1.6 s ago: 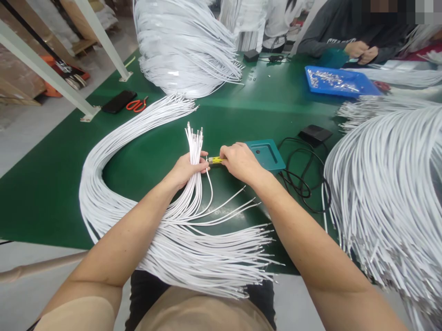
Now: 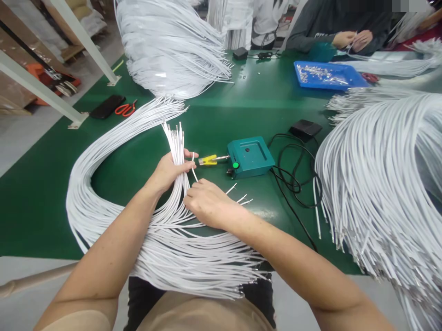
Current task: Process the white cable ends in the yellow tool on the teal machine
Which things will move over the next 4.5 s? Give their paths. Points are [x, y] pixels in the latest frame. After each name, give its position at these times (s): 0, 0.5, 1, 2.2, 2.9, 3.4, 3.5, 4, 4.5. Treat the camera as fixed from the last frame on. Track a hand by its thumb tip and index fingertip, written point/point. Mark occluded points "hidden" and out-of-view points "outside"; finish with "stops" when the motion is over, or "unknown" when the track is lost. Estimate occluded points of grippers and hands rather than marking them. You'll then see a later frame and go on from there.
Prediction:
bundle of white cables: [179, 186] [184, 187] [188, 190] [187, 191] [185, 188] [185, 190] [185, 190] [181, 188] [182, 186]
left hand: [195, 164]/[190, 155] [198, 165]/[199, 159] [207, 170]/[200, 166] [206, 170]/[201, 162] [200, 167]/[198, 154] [202, 168]/[198, 157] [202, 169]/[199, 158] [196, 167]/[193, 153] [195, 160]/[196, 158]
right hand: [192, 204]/[193, 208] [192, 188]/[198, 196] [206, 159]/[206, 162] [208, 155]/[205, 162] [213, 157]/[212, 158] [217, 157]/[214, 161] [214, 158]/[214, 159] [214, 155]/[214, 145] [191, 213]/[191, 213]

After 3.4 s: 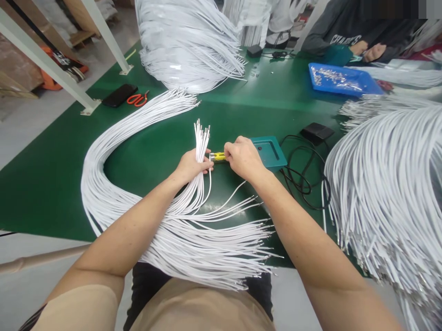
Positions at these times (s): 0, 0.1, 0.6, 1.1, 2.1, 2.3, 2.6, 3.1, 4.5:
left hand: [215, 164]/[211, 153] [215, 165]/[211, 154] [210, 162]/[206, 148] [211, 155]/[211, 153] [224, 162]/[206, 162] [224, 160]/[209, 160] [223, 159]/[211, 159] [225, 164]/[213, 164] [215, 160]/[210, 149]
right hand: [230, 154]/[227, 157] [228, 155]/[227, 156] [229, 152]/[230, 142] [204, 206]/[203, 206] [221, 152]/[222, 156] [223, 150]/[223, 154] [226, 149]/[224, 155] [229, 145]/[226, 158] [224, 149]/[220, 152]

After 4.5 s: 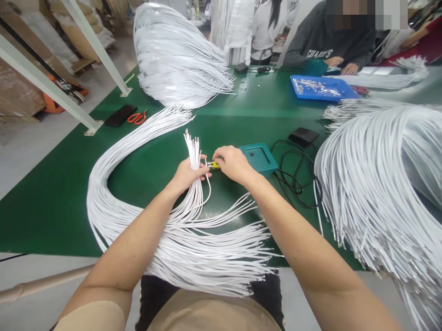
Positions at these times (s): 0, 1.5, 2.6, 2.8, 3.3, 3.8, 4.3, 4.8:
left hand: [211, 168]/[206, 158] [210, 171]/[204, 161] [205, 168]/[203, 163] [204, 165]/[206, 161] [212, 171]/[211, 166] [215, 166]/[208, 165] [215, 170]/[208, 166] [214, 168]/[209, 162]
right hand: [218, 158]/[215, 160] [222, 164]/[220, 163] [199, 199]/[199, 201] [202, 229]/[205, 229] [209, 155]/[211, 159] [215, 157]/[213, 160] [219, 153]/[216, 164] [219, 154]/[214, 161]

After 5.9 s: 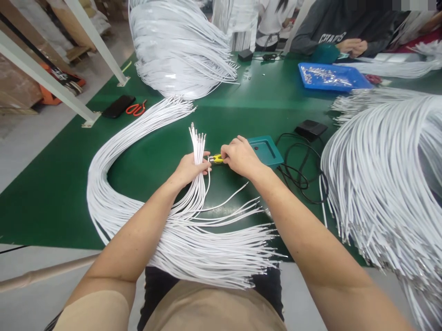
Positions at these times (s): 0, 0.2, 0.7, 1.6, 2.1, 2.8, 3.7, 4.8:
left hand: [212, 164]/[211, 155] [212, 165]/[210, 157] [210, 167]/[209, 157] [214, 166]/[211, 162] [216, 168]/[206, 166] [213, 165]/[205, 162] [212, 165]/[210, 149] [209, 169]/[207, 156]
right hand: [226, 157]/[224, 158] [226, 155]/[224, 157] [235, 148]/[239, 134] [213, 203]/[211, 203] [210, 158]/[218, 161] [211, 150]/[214, 159] [211, 151]/[209, 157] [224, 159]/[223, 158]

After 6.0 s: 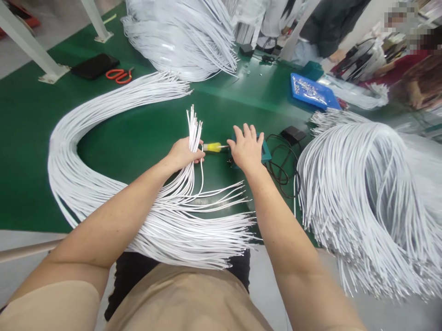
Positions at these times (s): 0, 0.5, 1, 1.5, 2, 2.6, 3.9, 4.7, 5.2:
bundle of white cables: [186, 177] [185, 170] [187, 168] [189, 170] [194, 175] [193, 173] [193, 173] [188, 170] [189, 171]
left hand: [203, 155]/[203, 144] [206, 148]/[202, 140] [208, 148]/[206, 143] [207, 146]/[208, 144] [214, 160]/[210, 155] [215, 155]/[207, 151] [215, 155]/[213, 138] [209, 151]/[204, 141] [210, 153]/[205, 144]
right hand: [231, 140]/[237, 126] [193, 170]/[194, 175] [193, 181]/[194, 186] [200, 217]/[195, 216] [213, 159]/[213, 164] [212, 143]/[212, 147] [218, 140]/[214, 147] [225, 145]/[221, 145] [225, 145]/[221, 146]

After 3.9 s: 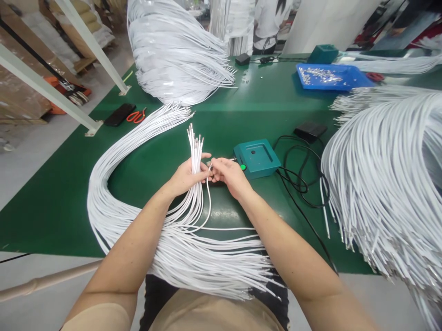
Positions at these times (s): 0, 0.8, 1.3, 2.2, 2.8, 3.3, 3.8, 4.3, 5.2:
left hand: [212, 174]/[210, 157] [209, 170]/[204, 160] [210, 171]/[206, 163] [204, 166]/[204, 162] [220, 179]/[216, 174] [217, 172]/[210, 169] [218, 175]/[212, 170] [215, 174]/[210, 164] [210, 170]/[207, 161]
right hand: [212, 160]/[211, 166] [224, 161]/[221, 162] [225, 161]/[222, 163] [200, 208]/[208, 210] [215, 162]/[216, 167] [215, 162]/[216, 166] [217, 156]/[221, 170] [216, 161]/[217, 168] [225, 162]/[224, 163]

